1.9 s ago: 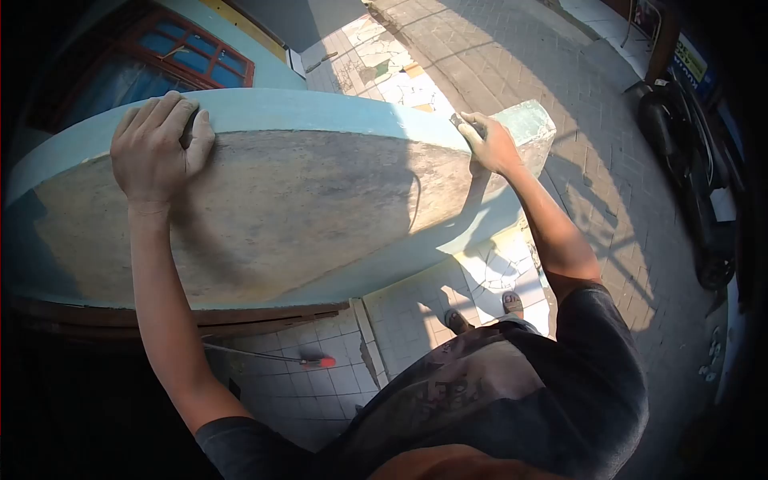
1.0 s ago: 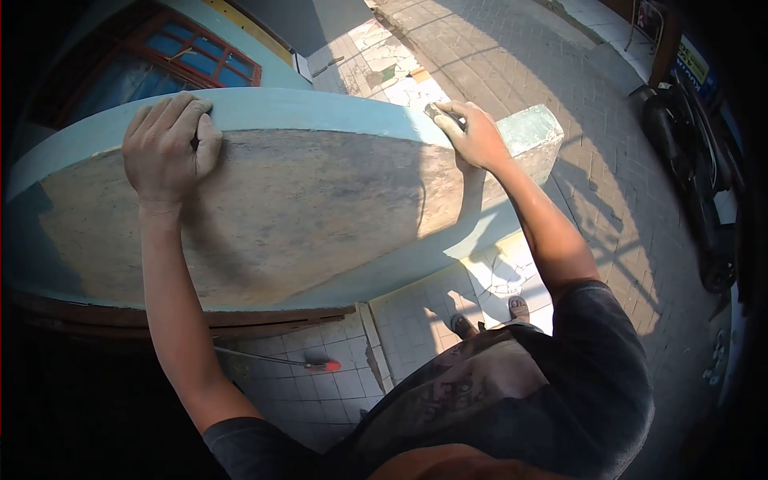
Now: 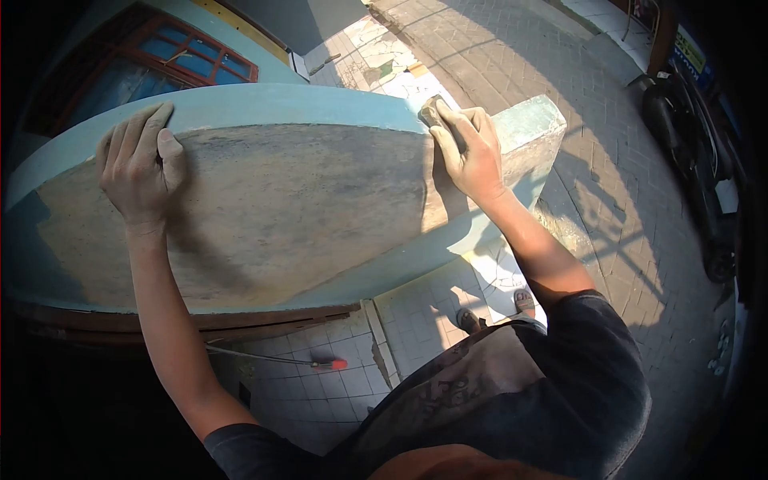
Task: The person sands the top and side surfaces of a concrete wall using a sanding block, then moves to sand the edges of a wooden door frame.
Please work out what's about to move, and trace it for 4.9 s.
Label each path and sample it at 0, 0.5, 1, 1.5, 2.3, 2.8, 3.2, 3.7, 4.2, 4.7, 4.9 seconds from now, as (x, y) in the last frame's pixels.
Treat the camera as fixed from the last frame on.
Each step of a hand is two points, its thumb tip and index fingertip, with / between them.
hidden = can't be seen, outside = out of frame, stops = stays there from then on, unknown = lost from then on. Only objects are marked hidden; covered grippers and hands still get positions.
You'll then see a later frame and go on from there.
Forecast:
dark grey sanding block: (437, 118) (443, 131) (485, 127) (498, 131) (251, 95) (214, 87) (359, 81) (409, 88) (453, 104) (473, 115) (282, 88)
left hand: (159, 128)/(166, 107) (163, 139)/(174, 107) (166, 134)/(179, 103) (169, 139)/(182, 102) (147, 139)/(148, 98) (120, 146)/(111, 109) (122, 147)/(112, 105) (119, 155)/(112, 108) stops
right hand: (435, 131)/(437, 108) (437, 146)/(443, 125) (480, 134)/(486, 116) (490, 139)/(499, 122) (267, 105)/(259, 80) (233, 96)/(233, 72) (356, 90)/(353, 75) (405, 95)/(400, 84) (450, 111)/(447, 101) (469, 115)/(466, 103) (284, 95)/(277, 77)

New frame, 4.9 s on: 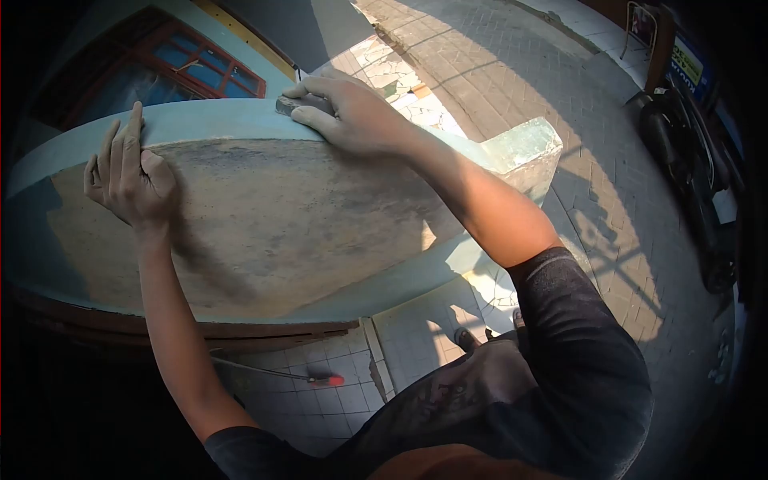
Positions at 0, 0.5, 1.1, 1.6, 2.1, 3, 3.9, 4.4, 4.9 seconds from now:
dark grey sanding block: (299, 106) (303, 101) (255, 87) (310, 98) (359, 107) (216, 124) (96, 144) (90, 143) (82, 172)
left hand: (138, 155)/(138, 106) (145, 148)/(109, 108) (111, 176)/(76, 151) (110, 180)/(69, 160) (109, 184)/(70, 158) (106, 183)/(68, 158) (97, 189)/(51, 185) (90, 192)/(46, 196) (85, 200)/(42, 214)
right hand: (301, 113)/(294, 95) (305, 109)/(303, 93) (252, 97)/(257, 77) (306, 108)/(307, 91) (355, 114)/(353, 96) (219, 138)/(210, 113) (102, 157)/(91, 133) (97, 152)/(86, 131) (94, 176)/(77, 166)

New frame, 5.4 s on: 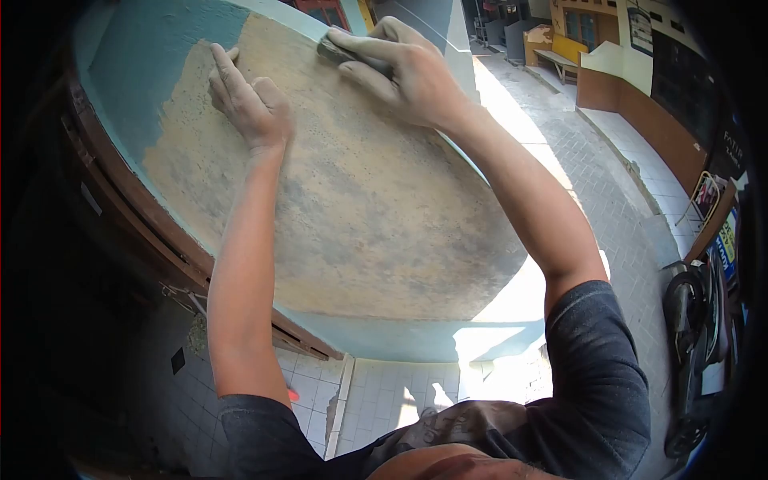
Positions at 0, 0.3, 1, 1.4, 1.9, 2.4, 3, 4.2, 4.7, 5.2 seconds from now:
dark grey sanding block: (340, 53) (407, 118) (426, 92) (530, 201) (534, 212) (546, 234) (517, 195) (427, 97) (441, 115) (495, 169)
left hand: (262, 75)/(217, 44) (289, 80)/(269, 35) (300, 74)/(280, 31) (302, 76)/(280, 31) (313, 72)/(301, 24) (326, 71)/(335, 25) (325, 71)/(334, 33) (334, 76)/(344, 44) (328, 75)/(341, 46) (341, 83)/(350, 53)
right hand: (346, 67)/(335, 41) (402, 137)/(387, 106) (433, 98)/(429, 83) (526, 202)/(523, 198) (533, 213)/(530, 205) (544, 235)/(542, 228) (521, 201)/(515, 190) (445, 119)/(442, 101) (447, 123)/(444, 104) (500, 175)/(495, 160)

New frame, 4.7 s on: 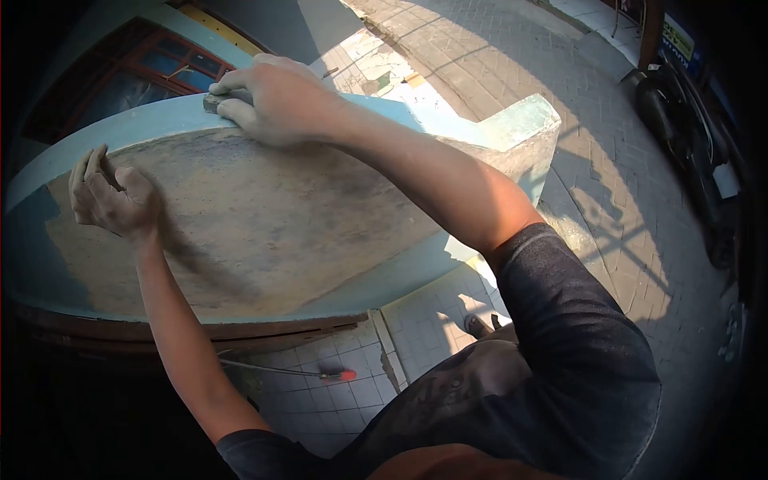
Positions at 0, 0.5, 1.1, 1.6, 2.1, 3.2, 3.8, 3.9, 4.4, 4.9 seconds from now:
dark grey sanding block: (217, 103) (319, 97) (238, 106) (238, 99) (290, 101) (540, 93) (518, 112) (530, 97) (501, 131) (477, 111)
left hand: (115, 169)/(105, 140) (127, 164)/(113, 138) (125, 166)/(112, 137) (125, 166)/(112, 141) (133, 163)/(119, 137) (171, 141)/(177, 114) (397, 129)/(376, 121) (446, 152)/(428, 130) (463, 157)/(450, 132) (461, 158)/(452, 135)
right hand: (221, 109)/(218, 88) (324, 101)/(318, 86) (263, 111)/(258, 91) (264, 104)/(262, 87) (301, 105)/(298, 92) (540, 95)/(542, 94) (517, 112)/(516, 106) (528, 94)/(529, 91) (506, 137)/(501, 128) (479, 115)/(475, 104)

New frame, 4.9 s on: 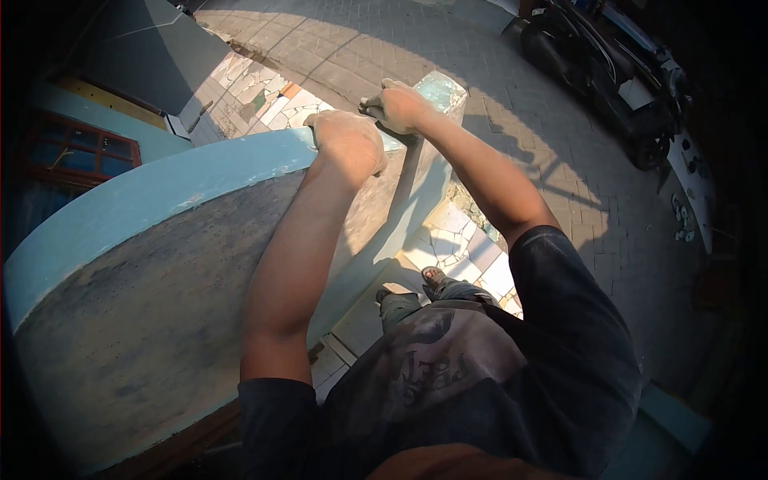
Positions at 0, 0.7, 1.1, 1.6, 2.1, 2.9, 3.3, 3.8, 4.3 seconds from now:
dark grey sanding block: (371, 109) (413, 82) (400, 115) (435, 67) (398, 117) (452, 77) (443, 87) (445, 124) (450, 85)
left hand: (369, 170)/(351, 147) (371, 167)/(351, 142) (372, 167)/(348, 140) (377, 172)/(351, 143) (373, 170)/(354, 145) (454, 116)/(423, 80) stops
right hand: (373, 113)/(366, 102) (413, 86)/(412, 79) (401, 111)/(399, 100) (428, 80)/(427, 76) (403, 124)/(398, 113) (455, 80)/(447, 73) (450, 93)/(439, 81) (436, 125)/(429, 123) (458, 90)/(445, 82)

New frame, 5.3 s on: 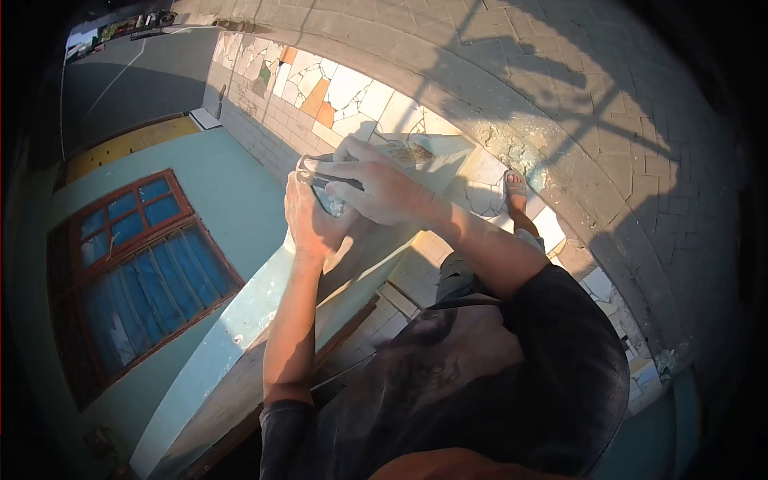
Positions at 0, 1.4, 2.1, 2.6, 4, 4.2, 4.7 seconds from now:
dark grey sanding block: (326, 178) (307, 211) (310, 209) (187, 387) (354, 364) (372, 357) (373, 369)
left hand: (358, 200)/(308, 157) (207, 393)/(181, 395) (202, 386)/(181, 390) (197, 392)/(178, 396) (324, 390)/(313, 393) (415, 397)/(417, 397) (304, 453)/(303, 453)
right hand: (335, 190)/(317, 167) (312, 223)/(297, 202) (305, 216)/(289, 197) (194, 393)/(178, 379) (346, 367)/(342, 353) (363, 360)/(362, 346) (363, 371)/(361, 358)

